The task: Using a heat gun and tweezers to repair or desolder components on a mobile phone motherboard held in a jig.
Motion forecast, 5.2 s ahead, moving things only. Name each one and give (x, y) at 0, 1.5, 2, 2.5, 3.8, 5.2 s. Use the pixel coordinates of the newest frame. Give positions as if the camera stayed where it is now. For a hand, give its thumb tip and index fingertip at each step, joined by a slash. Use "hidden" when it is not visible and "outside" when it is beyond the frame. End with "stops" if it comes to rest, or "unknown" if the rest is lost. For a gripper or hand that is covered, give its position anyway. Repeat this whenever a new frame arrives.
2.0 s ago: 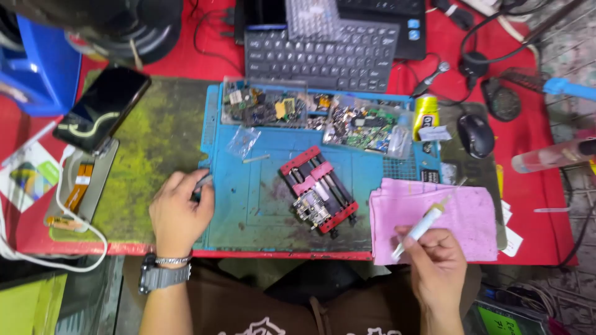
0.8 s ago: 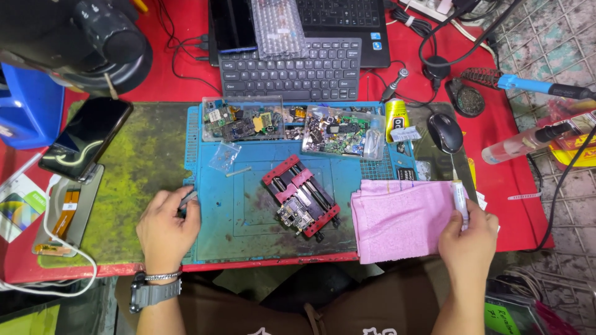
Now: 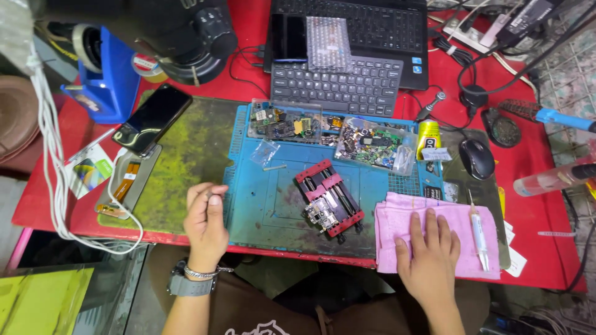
metal tweezers: (212, 193) hidden (234, 195) (232, 199) (355, 233) (146, 120)
black heat gun handpiece: hidden outside hidden hidden (442, 149) (425, 157)
right hand: (401, 244)/(418, 215) outside unknown

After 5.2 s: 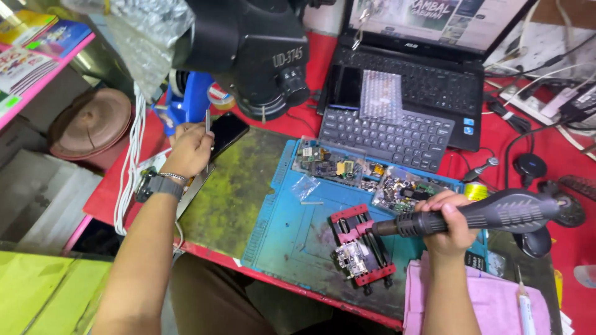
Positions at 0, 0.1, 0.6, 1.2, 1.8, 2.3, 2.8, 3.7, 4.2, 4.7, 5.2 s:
metal tweezers: (208, 140) (213, 140) (199, 141) (244, 249) (283, 257) (309, 262) (301, 250) stops
black heat gun handpiece: (470, 217) (470, 217) (472, 219) (488, 227) (475, 218) (469, 233) (451, 225) (444, 227) (439, 226) (433, 228) (430, 228)
left hand: (211, 135)/(209, 148) (215, 131)/(216, 145) (202, 135)/(206, 146) (245, 252)/(252, 260) (292, 261)/(296, 255) (317, 265)/(316, 259) (309, 255)/(309, 248) (321, 250)/(318, 247) (315, 246)/(312, 243) stops
right hand: (447, 207)/(440, 211) (447, 207)/(441, 212) (453, 208)/(445, 213) (468, 218)/(449, 220) (445, 208)/(446, 206) (420, 231)/(427, 228) (400, 225)/(409, 224) (395, 219)/(406, 221) (389, 221)/(399, 223) (380, 224)/(390, 224) (378, 224)/(388, 226)

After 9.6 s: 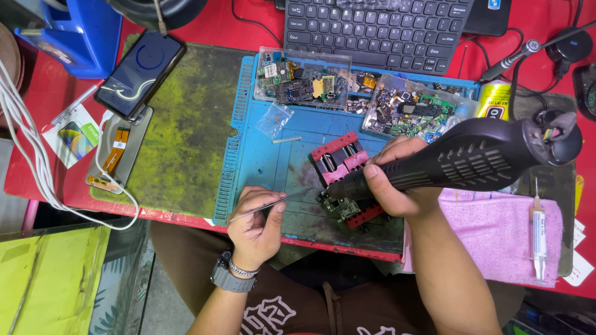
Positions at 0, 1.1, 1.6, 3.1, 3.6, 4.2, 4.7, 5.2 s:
metal tweezers: (270, 205) (280, 206) stops
left hand: (282, 200)/(279, 199) (292, 203)/(289, 202) stops

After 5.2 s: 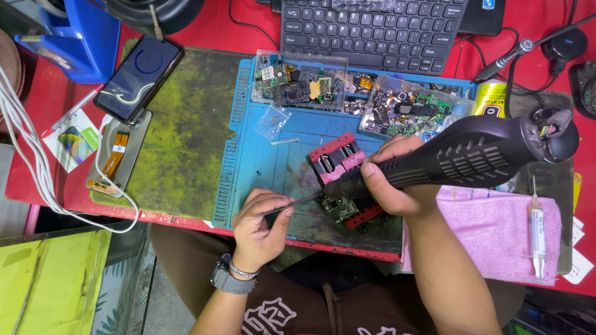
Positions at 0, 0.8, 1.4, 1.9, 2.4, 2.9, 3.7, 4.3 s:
metal tweezers: (280, 207) (281, 207) (281, 208) (282, 207) (281, 208) (281, 208) (272, 207) (242, 199)
black heat gun handpiece: (433, 163) (433, 163) (432, 164) (432, 164) (428, 164) (432, 163) (436, 149) (440, 146)
left hand: (292, 205)/(290, 203) (292, 205)/(291, 204) (293, 205)/(292, 205) (293, 206)/(291, 205) (293, 206)/(291, 205) (293, 205)/(292, 204) (280, 203)/(278, 202) (252, 197)/(248, 196)
right hand: (366, 165)/(378, 162) (366, 165)/(379, 162) (365, 166)/(377, 163) (365, 165)/(377, 162) (363, 167)/(376, 163) (365, 165)/(377, 162) (372, 154)/(384, 153) (380, 143)/(393, 146)

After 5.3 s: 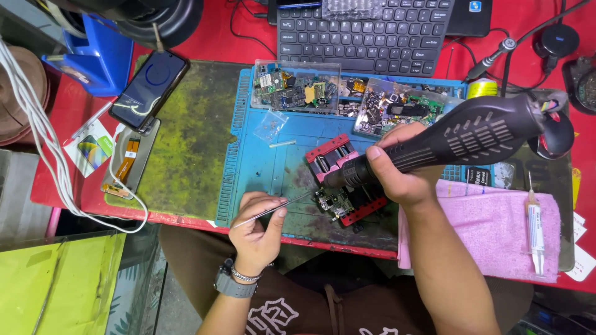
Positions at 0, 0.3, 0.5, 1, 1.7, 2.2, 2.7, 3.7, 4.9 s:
metal tweezers: (273, 209) (274, 211) (276, 211) (278, 211) (278, 210) (279, 209) (278, 210) (277, 210) (245, 202)
black heat gun handpiece: (435, 146) (426, 148) (422, 147) (419, 156) (416, 156) (414, 156) (414, 155) (417, 156) (419, 150)
left hand: (282, 206)/(279, 205) (288, 208)/(284, 206) (290, 208)/(286, 205) (292, 207)/(288, 204) (291, 206)/(288, 205) (291, 206)/(288, 205) (291, 205)/(288, 204) (290, 206)/(287, 205) (256, 198)/(251, 197)
right hand: (371, 146)/(383, 147) (363, 154)/(377, 152) (361, 154)/(375, 153) (358, 159)/(370, 156) (355, 162)/(368, 157) (355, 161)/(367, 158) (354, 161)/(367, 157) (356, 161)/(369, 158) (364, 151)/(376, 150)

